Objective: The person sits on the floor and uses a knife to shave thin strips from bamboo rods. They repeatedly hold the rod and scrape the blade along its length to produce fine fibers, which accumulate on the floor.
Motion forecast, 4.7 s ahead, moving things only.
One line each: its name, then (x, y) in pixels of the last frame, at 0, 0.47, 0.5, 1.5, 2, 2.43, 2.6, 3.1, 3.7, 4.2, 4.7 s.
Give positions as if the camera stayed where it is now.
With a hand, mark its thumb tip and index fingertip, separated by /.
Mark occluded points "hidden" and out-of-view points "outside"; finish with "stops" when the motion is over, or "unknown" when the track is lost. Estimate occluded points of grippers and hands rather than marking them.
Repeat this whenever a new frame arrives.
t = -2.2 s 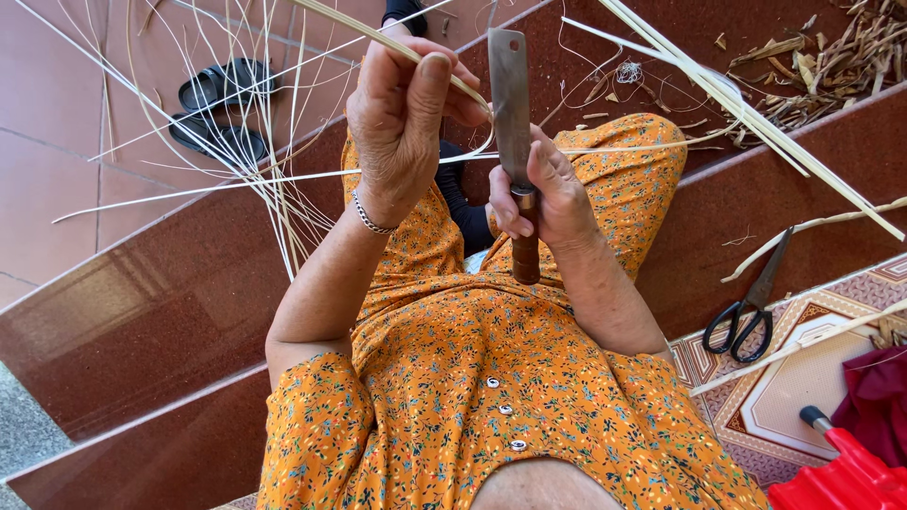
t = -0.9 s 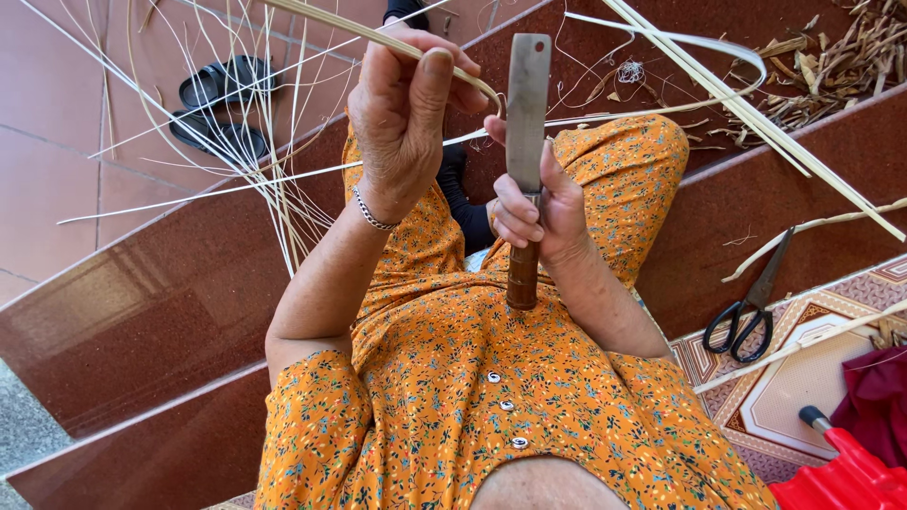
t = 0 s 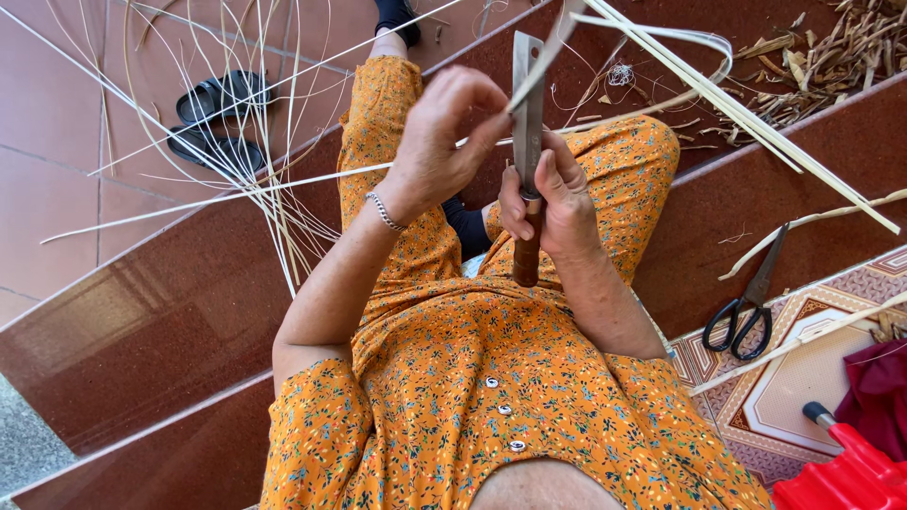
wooden-handled knife: (527, 159) (569, 137) (576, 137) (534, 156) (553, 166) (553, 169) (553, 166) (553, 162) (605, 147) (507, 165) (537, 161)
long pale bamboo strip: (517, 99) (543, 121) (536, 115) (534, 121) (531, 142) (539, 146) (542, 140) (540, 99) (409, 89) (470, 82) (521, 122)
thin bamboo sliver: (652, 109) (657, 105) (656, 106) (662, 96) hidden hidden hidden hidden (545, 108) (613, 106) (625, 103)
left hand: (504, 117)/(495, 104) (513, 139)/(508, 139) (511, 138)/(508, 138) (465, 91)/(471, 63) (476, 156)/(474, 159) (487, 158)/(484, 151) (512, 148)/(503, 106) (551, 112)/(538, 106) (150, 55)/(182, 48) (343, 49)/(362, 46) (475, 139)/(471, 133)
right hand: (551, 156)/(523, 124) (578, 106)/(567, 93) (595, 99)/(579, 91) (562, 130)/(503, 126) (581, 140)/(506, 144) (580, 145)/(518, 145) (582, 142)/(525, 144) (578, 129)/(540, 144) (635, 109)/(576, 110) (531, 136)/(482, 120) (565, 139)/(514, 117)

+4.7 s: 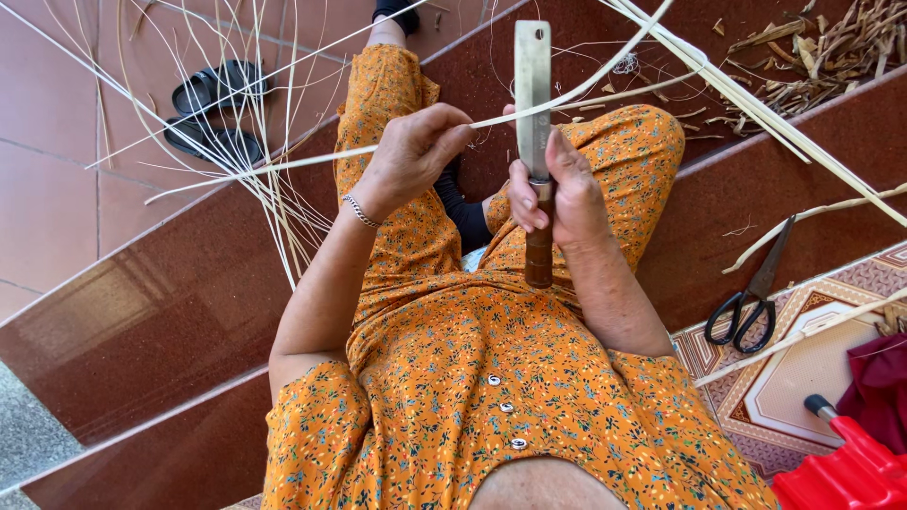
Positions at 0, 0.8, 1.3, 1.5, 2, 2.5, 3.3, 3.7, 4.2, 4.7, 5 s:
wooden-handled knife: (534, 154) (640, 177) (562, 215) (557, 217) (656, 138) (553, 200) (545, 196) (534, 207) (515, 215) (544, 194) (518, 207)
long pale bamboo strip: (517, 115) (531, 147) (529, 208) (528, 214) (548, 209) (555, 164) (549, 157) (553, 172) (556, 187) (550, 171) (543, 191)
thin bamboo sliver: (624, 95) (641, 119) (653, 134) (652, 132) (611, 126) (629, 103) (615, 96) (587, 101) (606, 118) (622, 118) (625, 135)
left hand: (471, 133)/(466, 127) (475, 157)/(471, 150) (465, 201)/(459, 194) (463, 205)/(457, 198) (471, 206)/(466, 199) (475, 192)/(462, 184) (464, 196)/(457, 186) (470, 202)/(460, 197) (476, 206)/(465, 205) (460, 205)/(452, 199) (444, 216)/(436, 217)
right hand: (563, 132)/(511, 110) (679, 157)/(611, 130) (569, 196)/(523, 199) (564, 205)/(532, 201) (665, 131)/(647, 118) (582, 175)/(516, 172) (575, 167)/(506, 163) (558, 181)/(494, 182) (542, 194)/(482, 195) (567, 180)/(508, 179) (548, 192)/(483, 192)

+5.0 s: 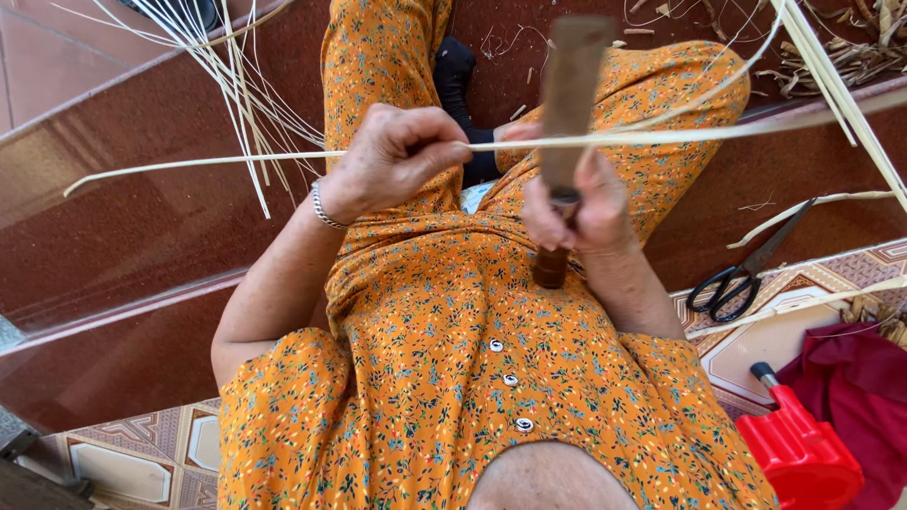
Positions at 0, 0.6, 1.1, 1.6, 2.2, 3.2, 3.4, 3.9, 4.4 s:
wooden-handled knife: (563, 156) (621, 153) (515, 195) (603, 160) (606, 159) (571, 161) (517, 181) (573, 156) (498, 183)
long pale bamboo strip: (595, 140) (604, 138) (608, 188) (612, 146) (573, 138) (628, 152) (641, 174) (661, 134) (679, 158)
thin bamboo sliver: (723, 88) (793, 107) (772, 148) (765, 121) hidden (741, 123) (734, 141) (755, 110) (740, 138)
left hand: (465, 148)/(454, 148) (432, 157)/(427, 151) (479, 185)/(468, 185) (425, 161)/(418, 160) (455, 153)/(457, 149) (431, 163)/(423, 162) (464, 170)/(454, 170) (401, 148)/(393, 152) (470, 169)/(459, 168)
right hand: (609, 144)/(521, 128) (657, 147)/(576, 129) (548, 193)/(486, 170) (645, 159)/(555, 135) (644, 153)/(571, 125) (604, 169)/(520, 144) (544, 179)/(478, 157) (619, 143)/(542, 118) (527, 168)/(470, 162)

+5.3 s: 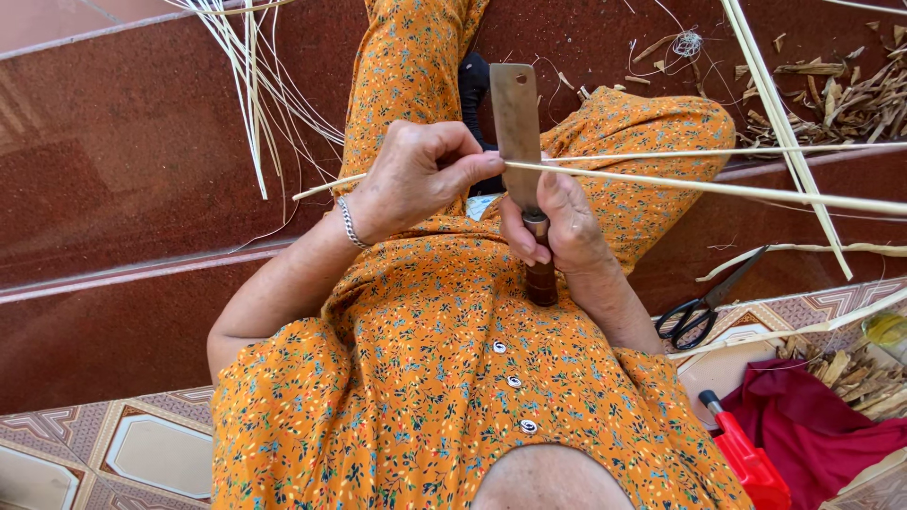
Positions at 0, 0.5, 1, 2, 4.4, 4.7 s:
wooden-handled knife: (526, 186) (549, 183) (526, 194) (540, 184) (467, 173) (485, 152)
long pale bamboo strip: (701, 186) (713, 189) (714, 208) (715, 219) hidden hidden
thin bamboo sliver: (744, 150) (756, 178) (749, 170) (748, 160) hidden hidden
left hand: (496, 163)/(476, 165) (447, 164)/(438, 169) (482, 182)/(469, 192) (452, 170)/(443, 172) unknown
right hand: (553, 177)/(494, 162) (584, 176)/(510, 153) (553, 183)/(484, 176) (573, 177)/(498, 155) (444, 138)/(421, 138) (494, 135)/(464, 103)

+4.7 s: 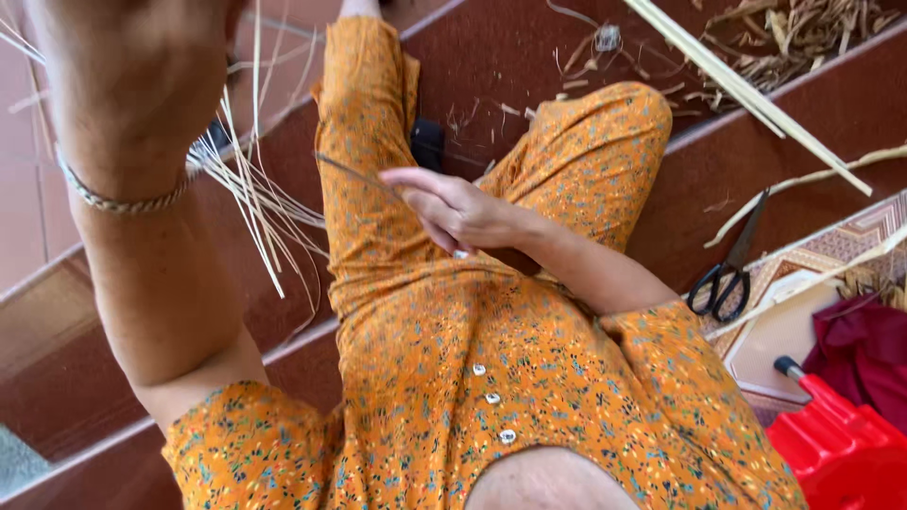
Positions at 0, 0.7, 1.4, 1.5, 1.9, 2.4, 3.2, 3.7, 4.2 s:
wooden-handled knife: (418, 211) (487, 183) (478, 181) (492, 160) outside outside (463, 122) (426, 186) (493, 168)
long pale bamboo strip: hidden hidden (30, 285) outside (17, 443) (7, 392) (58, 182) (129, 221) (129, 221)
thin bamboo sliver: hidden hidden (79, 277) (37, 296) outside (2, 287) (187, 261) (143, 250) (143, 250)
long pale bamboo strip: hidden hidden outside outside outside outside (430, 139) (403, 183) (441, 167)
right hand: (414, 196)/(391, 180) (504, 181)/(470, 177) (483, 154)/(454, 158) (500, 120)/(460, 128) outside outside (451, 119)/(453, 109) (420, 200)/(415, 160) (498, 166)/(481, 144)

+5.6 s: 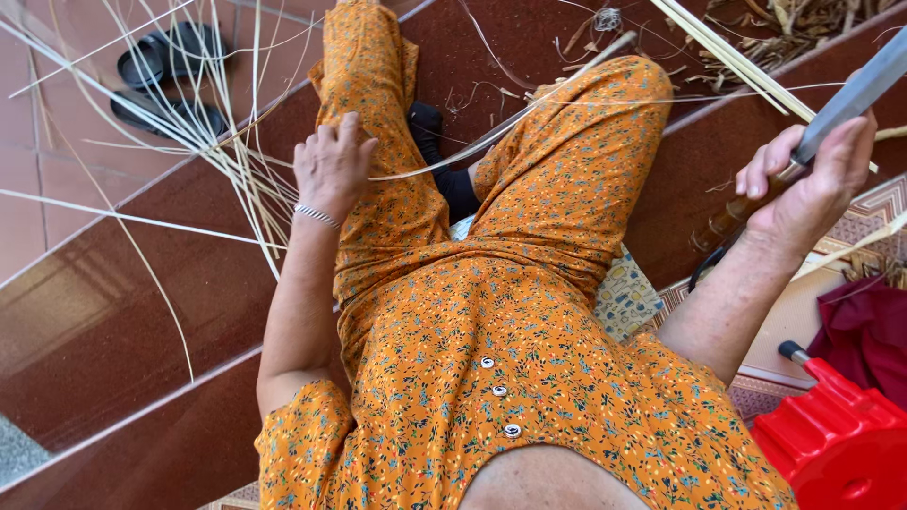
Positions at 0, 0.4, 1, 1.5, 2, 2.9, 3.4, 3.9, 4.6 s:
wooden-handled knife: (805, 149) (842, 217) (647, 135) (604, 142) (612, 118) (744, 120) (807, 120) (523, 195) (588, 259)
long pale bamboo strip: (453, 159) (489, 140) (461, 110) (459, 148) (448, 125) (348, 69) (406, 22) (381, 110) (360, 137)
left hand: (368, 142)/(348, 122) (474, 142)/(465, 137) (422, 128)/(422, 119) (425, 171)/(429, 175) (406, 165)/(416, 170) (274, 128)/(274, 124) (197, 111)/(217, 101) (355, 161)/(347, 134) (161, 59)/(201, 43)
right hand: (861, 140)/(839, 113) outside (673, 133)/(633, 78) (633, 147)/(570, 66) (628, 122)/(610, 73) outside (758, 111)/(801, 75) (501, 212)/(488, 183) (569, 281)/(549, 271)

